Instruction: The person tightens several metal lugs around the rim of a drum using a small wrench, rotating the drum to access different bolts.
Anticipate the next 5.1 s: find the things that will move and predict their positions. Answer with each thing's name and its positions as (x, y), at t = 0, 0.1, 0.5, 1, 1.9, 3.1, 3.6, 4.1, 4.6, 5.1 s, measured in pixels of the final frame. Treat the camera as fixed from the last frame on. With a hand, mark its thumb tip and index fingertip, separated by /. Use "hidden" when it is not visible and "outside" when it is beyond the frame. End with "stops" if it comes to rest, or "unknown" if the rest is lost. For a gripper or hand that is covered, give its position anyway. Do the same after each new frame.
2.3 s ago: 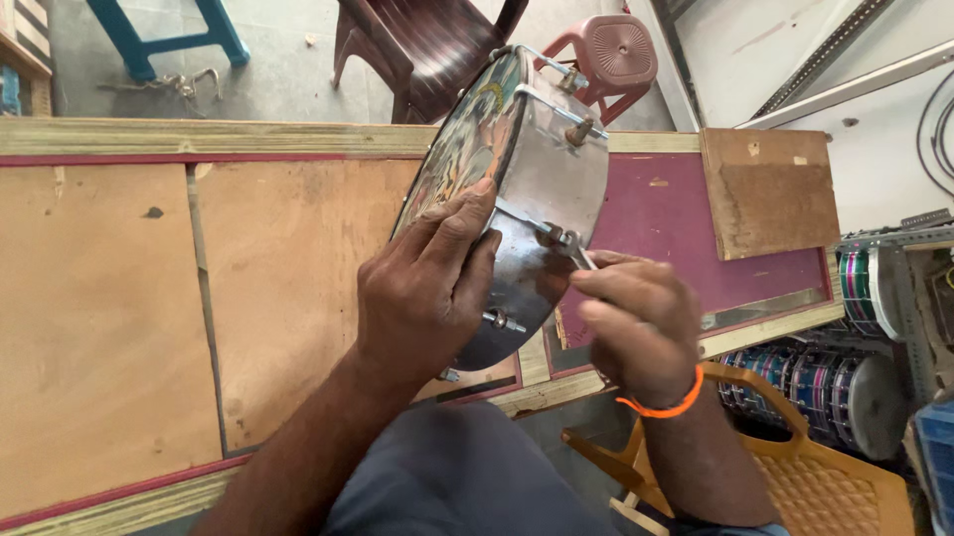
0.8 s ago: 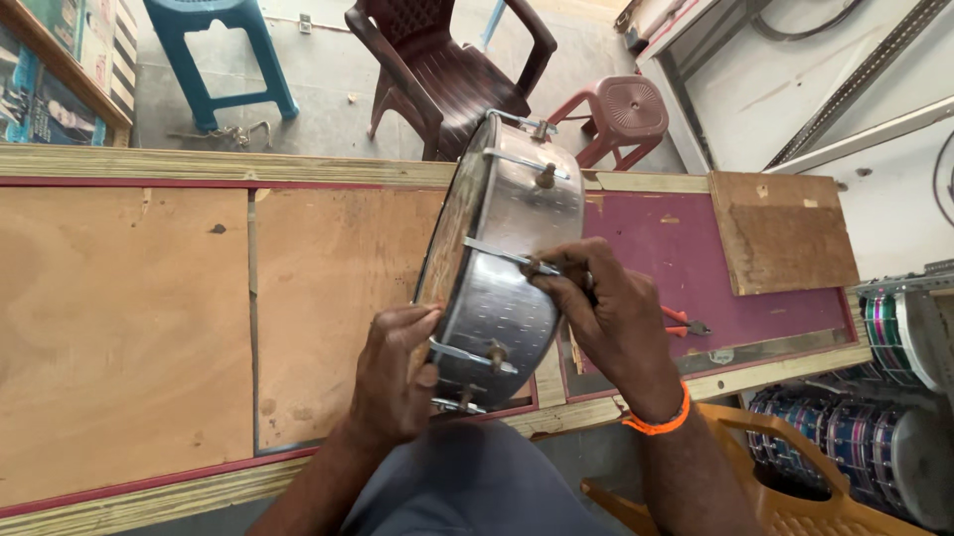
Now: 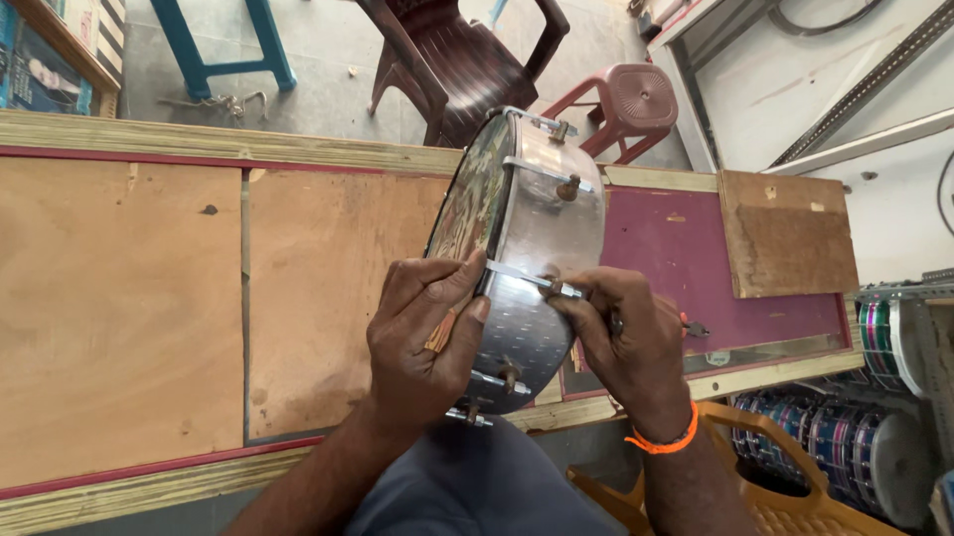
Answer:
small steel wrench: (616, 320) (613, 320) (631, 323) (658, 328) (628, 236) (580, 349) (628, 309) (610, 239) (595, 332) (596, 222)
left hand: (477, 302)/(475, 254) (477, 301)/(475, 252) (478, 303)/(477, 254) (483, 300)/(480, 253) (482, 304)/(480, 257) (484, 303)/(483, 257) (482, 304)/(482, 261) (490, 298)/(491, 254) (495, 300)/(496, 252) (486, 300)/(489, 255)
right hand: (559, 293)/(580, 269) (557, 295)/(576, 271) (560, 294)/(574, 284) (681, 349)/(700, 317) (657, 197)/(652, 183) (554, 374)/(558, 383) (676, 305)/(664, 307) (634, 194)/(626, 189) (560, 376)/(575, 373) (604, 166)/(591, 179)

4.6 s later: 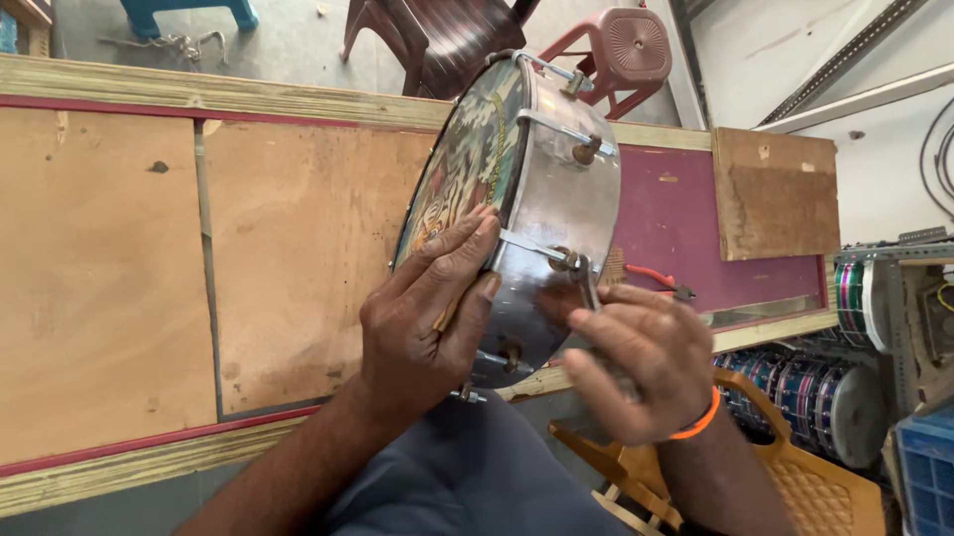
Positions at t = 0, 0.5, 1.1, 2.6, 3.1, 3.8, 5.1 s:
steel drum with tiger-print head: (513, 216) (505, 234) (510, 231) (541, 285) (531, 296) (502, 213) (481, 254)
small steel wrench: (595, 310) (599, 188) (591, 308) (621, 217) (645, 193) (673, 166) (640, 196)
left hand: (486, 275)/(488, 222) (477, 276)/(480, 226) (486, 280)/(486, 223) (491, 381)/(479, 342) (525, 331)/(512, 289) (349, 140)/(348, 97) (329, 251)/(315, 230)
right hand: (556, 356)/(573, 354) (610, 124)/(594, 140) (563, 341)/(573, 353) (584, 221)/(593, 211) (575, 292)/(583, 275) (628, 160)/(638, 156) (581, 172)/(593, 166)

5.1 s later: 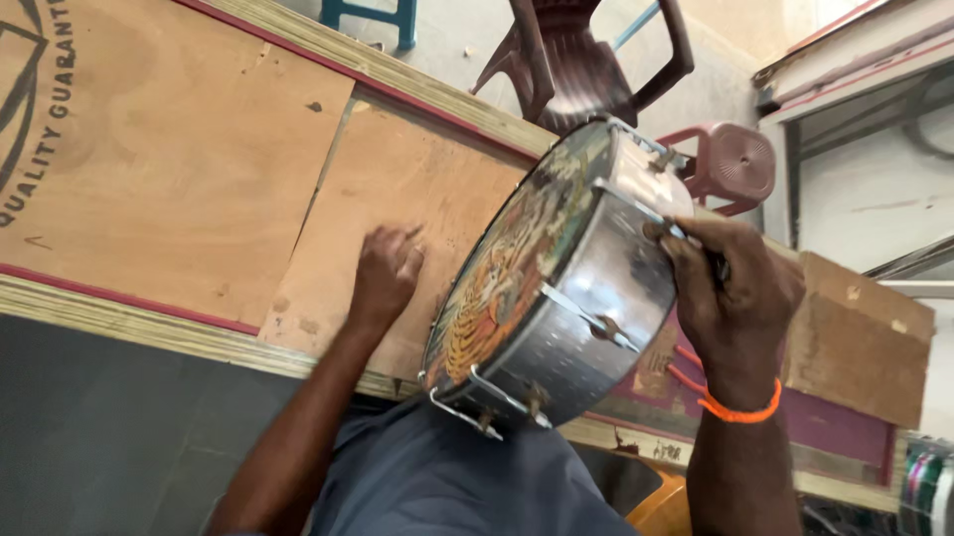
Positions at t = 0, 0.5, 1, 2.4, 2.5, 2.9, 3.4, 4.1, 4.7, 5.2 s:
steel drum with tiger-print head: (559, 275) (601, 287) (617, 261) (604, 257) (604, 259) (603, 259) (608, 258) (602, 258) (602, 271) (609, 261)
small steel wrench: (723, 268) (773, 308) (833, 354) (705, 318) (688, 319) (710, 242) (663, 323) (682, 327) (702, 231) (660, 327)
left hand: (422, 245)/(418, 225) (566, 332)/(576, 223) (595, 274)/(584, 234) (585, 275)/(567, 259) (586, 277)/(570, 260) (589, 280)/(571, 269) (590, 276)/(571, 265) (583, 271)/(565, 263) (586, 280)/(568, 274) (590, 275)/(570, 266)
right hand: (673, 232)/(686, 230) (648, 259)/(666, 253) (857, 338)/(894, 330) (747, 345)/(735, 355) (681, 351)/(684, 360) (739, 211)/(741, 200) (627, 345)/(637, 363) (670, 363)/(680, 372) (748, 186)/(736, 185) (626, 354)/(634, 362)

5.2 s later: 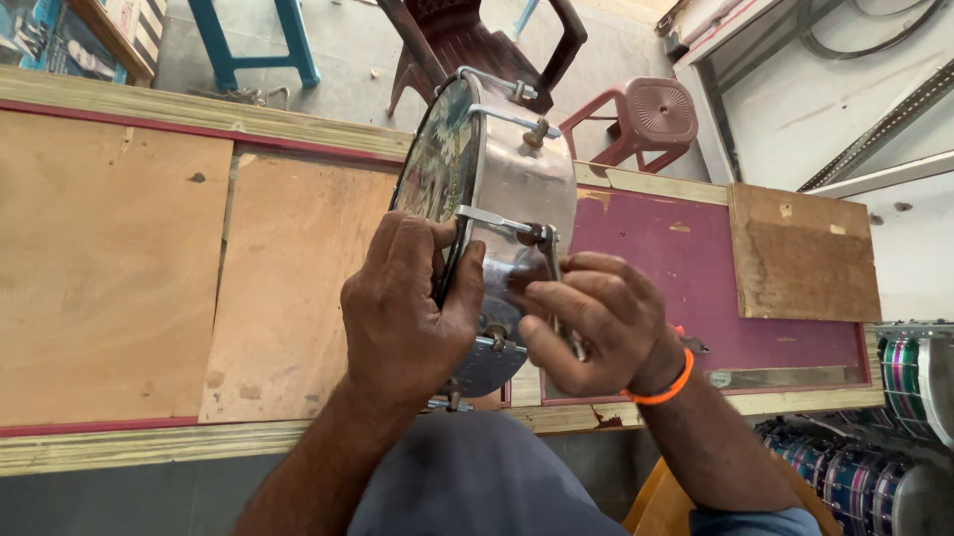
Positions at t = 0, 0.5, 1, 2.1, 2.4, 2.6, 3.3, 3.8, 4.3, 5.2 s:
steel drum with tiger-print head: (487, 228) (486, 234) (485, 231) (471, 232) (481, 248) (471, 266) (461, 214) (472, 205) (464, 210) (467, 198)
small steel wrench: (558, 280) (643, 249) (592, 176) (564, 170) (604, 133) (572, 188) (556, 269) (585, 238) (570, 233) (543, 225)
left hand: (475, 247)/(448, 244) (477, 256)/(450, 253) (482, 254)/(454, 253) (467, 261)/(441, 264) (460, 295)/(436, 281) (436, 315)/(416, 274) (438, 313)/(405, 269) (450, 247)/(417, 251) (449, 253)/(415, 264) (473, 252)/(449, 241)
right hand: (534, 316)/(541, 322) (680, 238)/(668, 244) (609, 130)/(601, 133) (569, 115)/(559, 129) (575, 126)/(565, 113) (532, 206)/(537, 190) (502, 253)/(520, 242) (559, 226)/(546, 202) (538, 71)/(530, 97) (477, 232)/(507, 207)

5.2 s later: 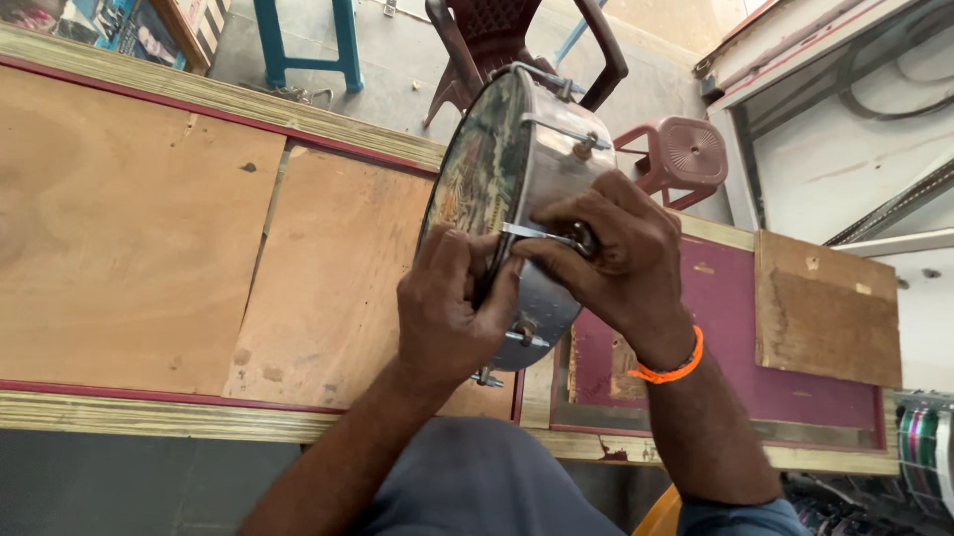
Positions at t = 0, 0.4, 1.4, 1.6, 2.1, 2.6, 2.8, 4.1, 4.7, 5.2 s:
steel drum with tiger-print head: (514, 205) (518, 197) (540, 198) (535, 197) (524, 195) (528, 191) (532, 193) (534, 208) (540, 199) (532, 210)
small steel wrench: (584, 238) (603, 229) (668, 270) (638, 275) (606, 247) (633, 260) (592, 273) (676, 203) (581, 292) (628, 197)
left hand: (514, 258)/(493, 244) (524, 253)/(506, 246) (515, 249)/(497, 194) (513, 244)/(503, 201) (516, 249)/(510, 206) (499, 245)/(493, 200) (503, 248)/(499, 201) (516, 258)/(510, 208) stops
right hand: (520, 239)/(552, 218) (538, 210)/(586, 224) (674, 274)/(701, 263) (640, 288)/(647, 294) (586, 279)/(596, 279) (665, 285)/(657, 289) (576, 307)/(588, 313) (708, 173)/(715, 168) (543, 318)/(544, 331) (665, 156)/(665, 148)

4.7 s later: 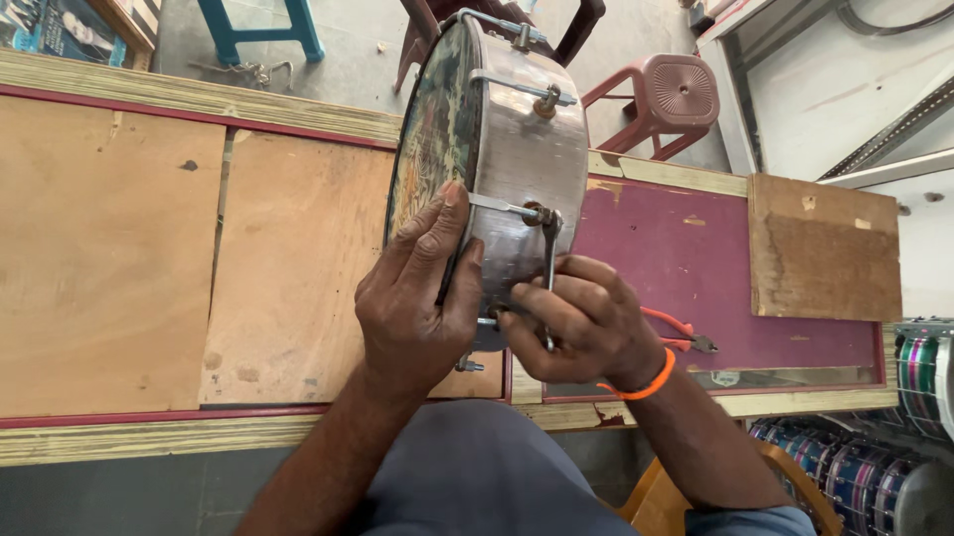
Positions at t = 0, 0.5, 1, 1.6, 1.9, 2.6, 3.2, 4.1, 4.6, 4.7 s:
steel drum with tiger-print head: (490, 182) (482, 195) (488, 178) (488, 221) (472, 268) (483, 272) (513, 250) (490, 240) stops
small steel wrench: (550, 275) (591, 168) (569, 271) (626, 195) hidden hidden (681, 260) (578, 261) (578, 187) (615, 175)
left hand: (471, 243)/(459, 189) (473, 250)/(461, 195) (477, 243)/(465, 188) (463, 310)/(449, 265) (407, 408)/(388, 363) (452, 310)/(434, 277) (467, 241)/(446, 226) (473, 235)/(439, 235) (476, 252)/(442, 255) (474, 253)/(441, 246)
right hand: (512, 307)/(512, 322) (627, 117)/(627, 107) (541, 295)/(551, 304) (610, 164)/(610, 130) (518, 314)/(525, 278) (522, 307)/(538, 292) (705, 258)/(718, 230) (577, 286)/(588, 293) (600, 129)/(597, 125) (649, 132)/(651, 125)

